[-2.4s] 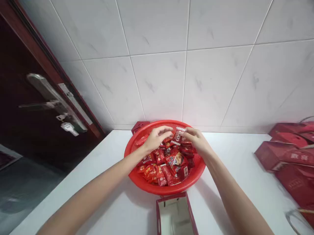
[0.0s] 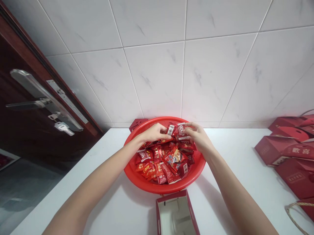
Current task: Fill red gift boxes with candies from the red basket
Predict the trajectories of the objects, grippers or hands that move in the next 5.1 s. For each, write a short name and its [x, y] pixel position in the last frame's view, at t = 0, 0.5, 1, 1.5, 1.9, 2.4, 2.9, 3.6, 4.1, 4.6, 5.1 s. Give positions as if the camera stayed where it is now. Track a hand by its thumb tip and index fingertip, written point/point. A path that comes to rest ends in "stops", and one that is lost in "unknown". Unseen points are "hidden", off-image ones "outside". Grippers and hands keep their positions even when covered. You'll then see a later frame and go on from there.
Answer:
bunch of red and cream wrapped candies: [182, 131] [180, 131] [185, 130] [189, 128] [189, 128] [188, 129] [193, 127] [193, 126] [194, 125] [189, 129] [190, 127]
left hand: [172, 138]/[166, 141] [172, 137]/[168, 138] [162, 128]/[167, 125] [168, 147]/[177, 142] [178, 126]/[175, 132] [187, 118]/[183, 121] [178, 140]/[189, 140] [182, 157]/[185, 150] [179, 125]/[176, 121] [174, 124]/[174, 123] [179, 123]/[179, 121]
right hand: [182, 131]/[183, 126] [181, 129]/[184, 126] [183, 127]/[187, 126] [186, 123]/[188, 123] [187, 123]/[187, 122] [186, 121]/[185, 123] [191, 120]/[193, 121] [190, 121]/[191, 120] [191, 122]/[192, 121] [185, 124]/[188, 123] [186, 122]/[189, 121]

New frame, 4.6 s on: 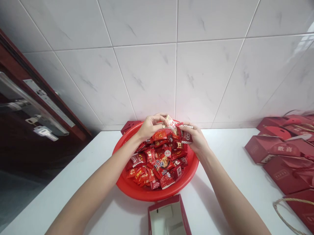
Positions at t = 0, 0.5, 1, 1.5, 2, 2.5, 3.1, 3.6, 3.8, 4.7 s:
left hand: [167, 127]/[167, 126] [172, 125]/[173, 123] [170, 127]/[175, 123] [166, 145]/[170, 142] [170, 145]/[170, 147] [172, 158]/[175, 152] [174, 138]/[172, 142] [164, 137]/[170, 139] [174, 153]/[178, 153] [178, 158]/[182, 149]
right hand: [178, 126]/[181, 125] [179, 124]/[182, 123] [183, 122]/[187, 123] [188, 123]/[191, 120] [187, 123]/[190, 120] stops

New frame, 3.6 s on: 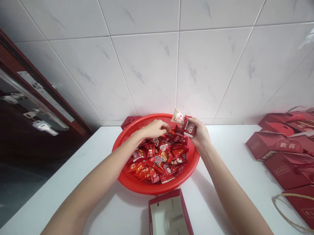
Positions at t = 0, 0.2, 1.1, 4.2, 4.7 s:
red gift box with tan rope handles: [169, 215] [169, 215] [169, 215] outside outside
bunch of red and cream wrapped candies: [185, 124] [186, 124] hidden [179, 202] [177, 227]
left hand: [164, 133]/[171, 135] [174, 148]/[179, 149] [178, 153]/[182, 145] outside/[165, 216] outside/[172, 225]

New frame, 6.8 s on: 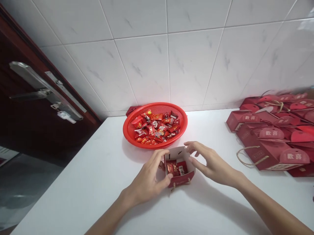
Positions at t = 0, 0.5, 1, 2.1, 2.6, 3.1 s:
red gift box with tan rope handles: [178, 168] [182, 171] [183, 171] [179, 175] [179, 176] [185, 171]
left hand: [170, 173]/[171, 152] [178, 177]/[175, 166] [182, 172]/[167, 172] [174, 166]/[170, 176] [178, 169]/[175, 170] [179, 155]/[181, 152]
right hand: [190, 158]/[186, 155] [195, 155]/[189, 153] [190, 162]/[185, 152] [184, 165]/[183, 153] [184, 167]/[184, 152] [187, 168]/[182, 160]

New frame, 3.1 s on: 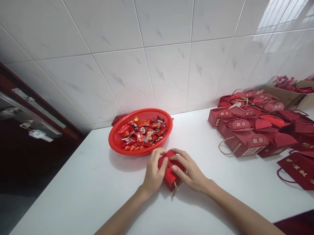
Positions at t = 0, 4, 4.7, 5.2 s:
red gift box with red cord handles: hidden [101, 195] [140, 187] [151, 187]
left hand: [165, 156]/[167, 153] [76, 181]/[76, 180] [135, 181]/[142, 185] [122, 201]/[136, 173]
right hand: [173, 167]/[169, 160] [201, 160]/[199, 154] [158, 179]/[154, 178] [156, 166]/[156, 163]

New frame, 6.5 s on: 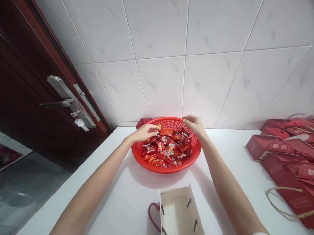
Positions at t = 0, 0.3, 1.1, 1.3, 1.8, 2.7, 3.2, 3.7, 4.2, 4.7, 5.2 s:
red plastic candy basket: [166, 144] [166, 146] [165, 148] [166, 147] [165, 150] [165, 151] [167, 147] stops
left hand: [158, 133]/[162, 131] [160, 128]/[164, 125] [163, 137]/[167, 140] [165, 137]/[168, 141] [176, 134]/[171, 134] [176, 139]/[177, 138] [177, 134]/[174, 135] [181, 124]/[176, 128] [173, 133]/[177, 134] [168, 133]/[174, 130] [158, 140]/[165, 137]

